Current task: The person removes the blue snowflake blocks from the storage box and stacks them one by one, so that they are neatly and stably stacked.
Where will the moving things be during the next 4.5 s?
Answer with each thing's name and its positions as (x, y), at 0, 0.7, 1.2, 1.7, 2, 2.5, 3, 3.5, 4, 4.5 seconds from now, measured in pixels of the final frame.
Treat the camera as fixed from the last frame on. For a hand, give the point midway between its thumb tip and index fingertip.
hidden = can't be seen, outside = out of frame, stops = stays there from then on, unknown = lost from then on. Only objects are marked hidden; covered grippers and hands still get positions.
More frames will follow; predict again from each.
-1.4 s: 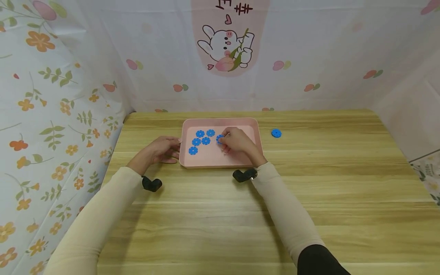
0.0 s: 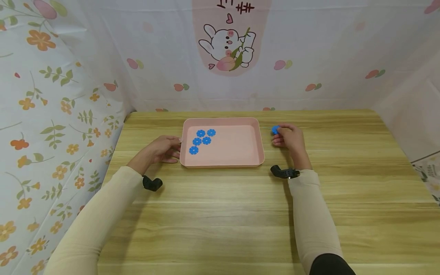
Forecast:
blue snowflake block: (211, 132) (211, 132) (211, 132) (211, 132) (211, 132) (211, 132) (211, 132) (211, 133) (214, 134) (219, 127)
right hand: (280, 127) (282, 129) (278, 120) (252, 115) (238, 120) (220, 125) (213, 130) (211, 132) (215, 136) (220, 129)

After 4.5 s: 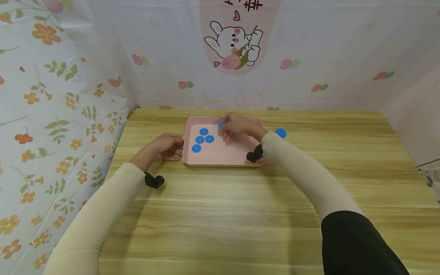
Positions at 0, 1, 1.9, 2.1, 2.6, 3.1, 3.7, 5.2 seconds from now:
blue snowflake block: (222, 125) (259, 116) (281, 127) (281, 129) stops
right hand: (223, 128) (261, 114) (284, 123) (284, 125) (283, 128) (283, 117) (259, 111) (215, 134)

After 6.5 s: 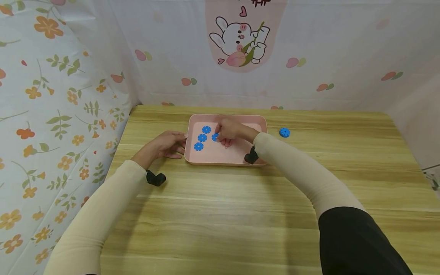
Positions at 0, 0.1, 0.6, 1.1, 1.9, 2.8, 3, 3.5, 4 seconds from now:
blue snowflake block: (216, 137) (216, 137) (220, 136) (230, 129) (263, 121) (285, 130) stops
right hand: (218, 138) (218, 137) (224, 138) (236, 132) (265, 119) (288, 126) (288, 127) (289, 126) (277, 113)

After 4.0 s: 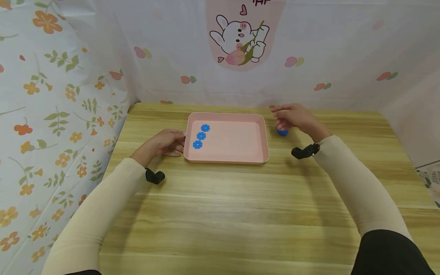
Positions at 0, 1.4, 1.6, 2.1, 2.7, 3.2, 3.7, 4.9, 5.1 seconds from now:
blue snowflake block: (205, 128) (205, 128) (205, 128) (205, 128) (205, 130) (208, 130) (212, 129) (260, 118) (268, 117)
right hand: (276, 112) (220, 120) (215, 121) (208, 124) (207, 128) (209, 131) (217, 132) (262, 116) (270, 115)

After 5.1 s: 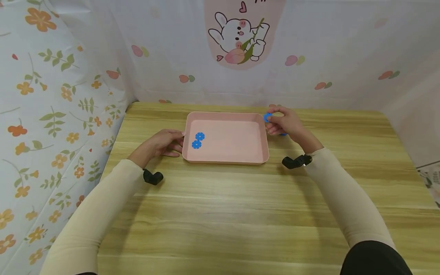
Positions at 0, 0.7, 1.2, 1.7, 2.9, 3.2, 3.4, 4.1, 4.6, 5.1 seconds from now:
blue snowflake block: (267, 117) (284, 125) (283, 128) stops
right hand: (269, 115) (288, 121) (288, 124) (289, 123) (244, 112) (232, 113) (224, 119) (209, 129) (202, 134) (203, 137)

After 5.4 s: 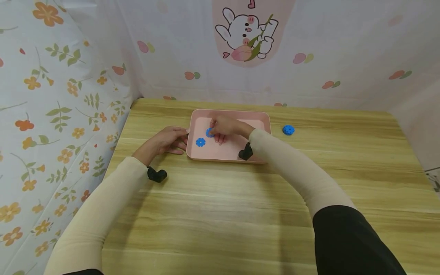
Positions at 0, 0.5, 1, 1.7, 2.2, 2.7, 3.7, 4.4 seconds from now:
blue snowflake block: (210, 132) (223, 123) (246, 117) (274, 119) (288, 124) (288, 128) stops
right hand: (212, 133) (224, 124) (248, 115) (277, 116) (292, 120) (295, 124) (284, 108) (243, 110)

